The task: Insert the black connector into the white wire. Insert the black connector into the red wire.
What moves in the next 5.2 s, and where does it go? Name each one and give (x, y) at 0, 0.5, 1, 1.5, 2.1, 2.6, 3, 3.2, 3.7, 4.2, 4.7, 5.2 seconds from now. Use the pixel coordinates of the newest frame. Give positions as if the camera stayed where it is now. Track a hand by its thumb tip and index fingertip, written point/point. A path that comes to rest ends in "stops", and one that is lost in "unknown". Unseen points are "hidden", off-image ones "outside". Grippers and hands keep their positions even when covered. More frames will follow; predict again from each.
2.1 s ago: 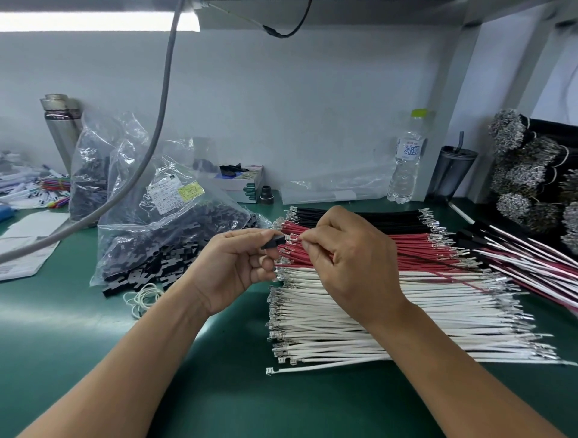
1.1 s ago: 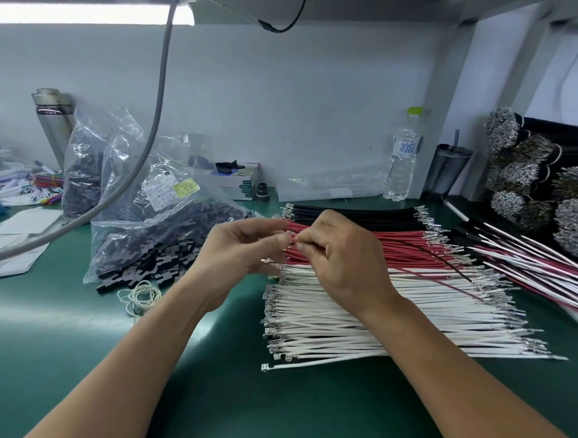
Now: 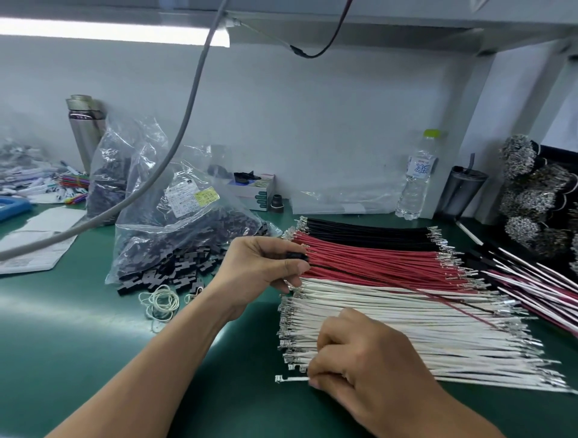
small black connector: (296, 256) (296, 257) (296, 262) (303, 265) (293, 212) (493, 167) (495, 238) (487, 252) hidden hidden hidden hidden
black wire: (388, 284) (449, 298) (432, 296) (432, 296) (468, 303) (564, 201) hidden hidden hidden hidden hidden hidden
red wire: (402, 285) (453, 305) (429, 297) (425, 296) (358, 233) (570, 202) hidden hidden hidden hidden hidden hidden
white wire: (305, 378) (321, 263) (318, 267) (319, 267) (357, 232) (574, 204) (576, 276) (569, 285) hidden hidden hidden hidden
small black connector: hidden hidden hidden hidden hidden hidden hidden (238, 272) (254, 247) (259, 238) (294, 254) (289, 254)
black wire: hidden hidden hidden hidden hidden hidden hidden hidden hidden (332, 210) (315, 241) (320, 252)
left hand: (307, 268)/(306, 253) (305, 270)/(305, 253) (307, 274)/(307, 259) (315, 277)/(314, 266) (270, 229)/(272, 217) (222, 268)/(239, 266) (216, 281)/(240, 279) (230, 272)/(239, 270) (249, 235)/(261, 233) (259, 231)/(266, 235) (295, 264)/(303, 246) (299, 265)/(301, 247)
right hand: (308, 402)/(317, 392) (333, 259)/(332, 266) (326, 267)/(330, 270) (326, 265)/(331, 268) (373, 238)/(369, 238) (574, 205)/(570, 207) outside/(573, 275) outside/(573, 286) (334, 231)/(327, 221) (343, 207)/(337, 207) (331, 240)/(330, 235) (332, 251)/(333, 252)

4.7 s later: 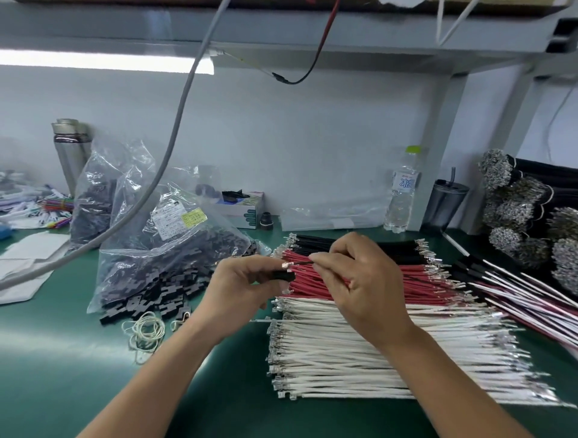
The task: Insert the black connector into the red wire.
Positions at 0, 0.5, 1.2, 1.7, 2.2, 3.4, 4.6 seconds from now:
small black connector: (283, 275) (278, 276) (286, 281) (285, 284) (289, 280) (265, 251) (285, 273)
black wire: (303, 262) (309, 273) (312, 278) (314, 287) (306, 279) (354, 237) (408, 285)
left hand: (284, 286)/(291, 267) (288, 287)/(289, 268) (294, 293)/(295, 276) (293, 295)/(297, 279) (295, 289)/(296, 278) (266, 255)/(266, 249) (284, 267)/(292, 272)
right hand: (319, 261)/(317, 256) (320, 271)/(321, 272) (321, 277)/(319, 276) (320, 287)/(319, 288) (310, 276)/(311, 278) (318, 256)/(314, 257) (316, 273)/(309, 271)

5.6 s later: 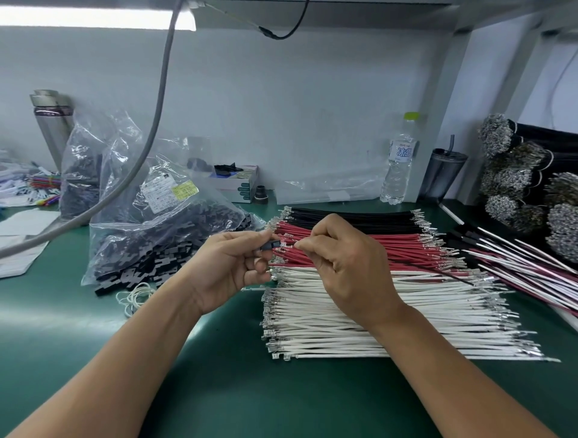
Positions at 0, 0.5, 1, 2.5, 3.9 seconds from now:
black wire: (402, 264) (402, 257) (399, 274) (382, 264) (404, 272)
red wire: (397, 266) (397, 264) (395, 277) (400, 275) (404, 275)
white wire: hidden hidden hidden (298, 292) (399, 278)
left hand: (272, 235)/(280, 244) (268, 234)/(278, 242) (280, 241)/(290, 247) (281, 248)/(281, 238) (288, 255)/(289, 242)
right hand: (305, 245)/(301, 239) (302, 244)/(299, 237) (299, 249)/(296, 246) (304, 302)/(299, 296) (310, 249)/(302, 237)

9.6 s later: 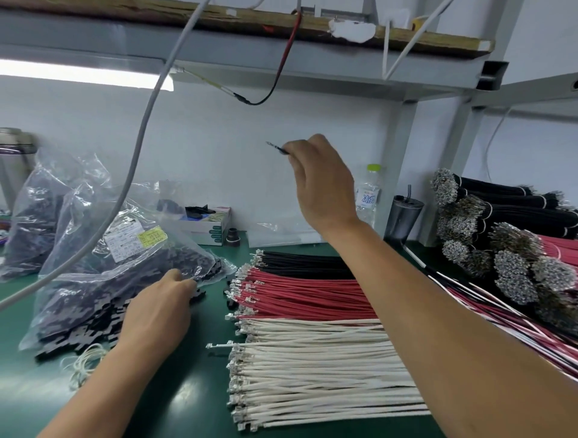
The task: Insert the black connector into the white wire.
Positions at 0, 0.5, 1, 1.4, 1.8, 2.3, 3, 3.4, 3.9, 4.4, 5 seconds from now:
small black connector: (197, 294) (232, 278) (246, 290) (248, 298) (250, 299) (241, 279) (220, 266) (232, 276) (231, 279) (238, 284) (237, 284)
black wire: (282, 150) (378, 310) (374, 310) (371, 314) (363, 312) (274, 275) (310, 248) (320, 263) (282, 271) hidden hidden
red wire: hidden hidden hidden hidden hidden hidden hidden (263, 283) (259, 299) (266, 282) (264, 281)
left hand: (181, 296)/(193, 287) (236, 290)/(235, 268) (249, 304)/(250, 286) (257, 311)/(256, 290) (257, 309)/(256, 289) (248, 286)/(248, 276) (216, 271)/(219, 264) (226, 279)/(236, 272) (227, 276)/(237, 275) (232, 279)/(247, 278) (231, 278)/(247, 280)
right hand: (295, 154)/(289, 150) (286, 280)/(282, 273) (285, 286)/(282, 282) (276, 292)/(272, 288) (272, 292)/(277, 295) (282, 276)/(282, 271) (290, 268)/(275, 260) (274, 291)/(267, 282) (265, 296)/(266, 294) (277, 277)/(276, 283) (277, 283)/(277, 282)

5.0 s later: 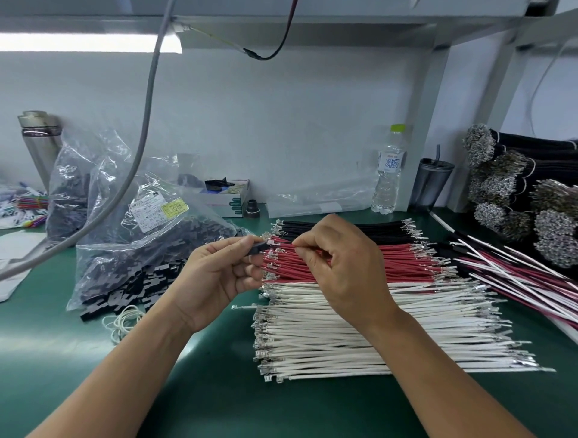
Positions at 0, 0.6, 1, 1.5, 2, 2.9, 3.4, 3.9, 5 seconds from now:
small black connector: (258, 248) (258, 251) (260, 254) (267, 252) (270, 257) (249, 245) (260, 244) (265, 249) (277, 257)
black wire: hidden (396, 256) (393, 260) (391, 280) (407, 283) (390, 283) hidden hidden (415, 286)
red wire: (284, 245) (287, 245) (393, 279) (396, 286) (407, 284) (400, 288) (300, 248) (301, 254) (415, 290)
white wire: hidden hidden hidden hidden hidden (281, 281) (303, 243) (301, 251) (295, 258)
left hand: (252, 242)/(267, 244) (253, 243)/(268, 248) (253, 245)/(269, 250) (275, 264)/(275, 253) (280, 260)/(275, 273) (262, 248)/(263, 243) (265, 255)/(272, 244) (271, 260)/(279, 248) (285, 269)/(287, 261)
right hand: (297, 246)/(298, 245) (302, 243)/(301, 241) (296, 253)/(294, 252) (294, 252)/(293, 253) (301, 253)/(303, 252) (293, 278)/(293, 283) (319, 243)/(309, 241) (320, 249)/(320, 249) (304, 255)/(309, 256)

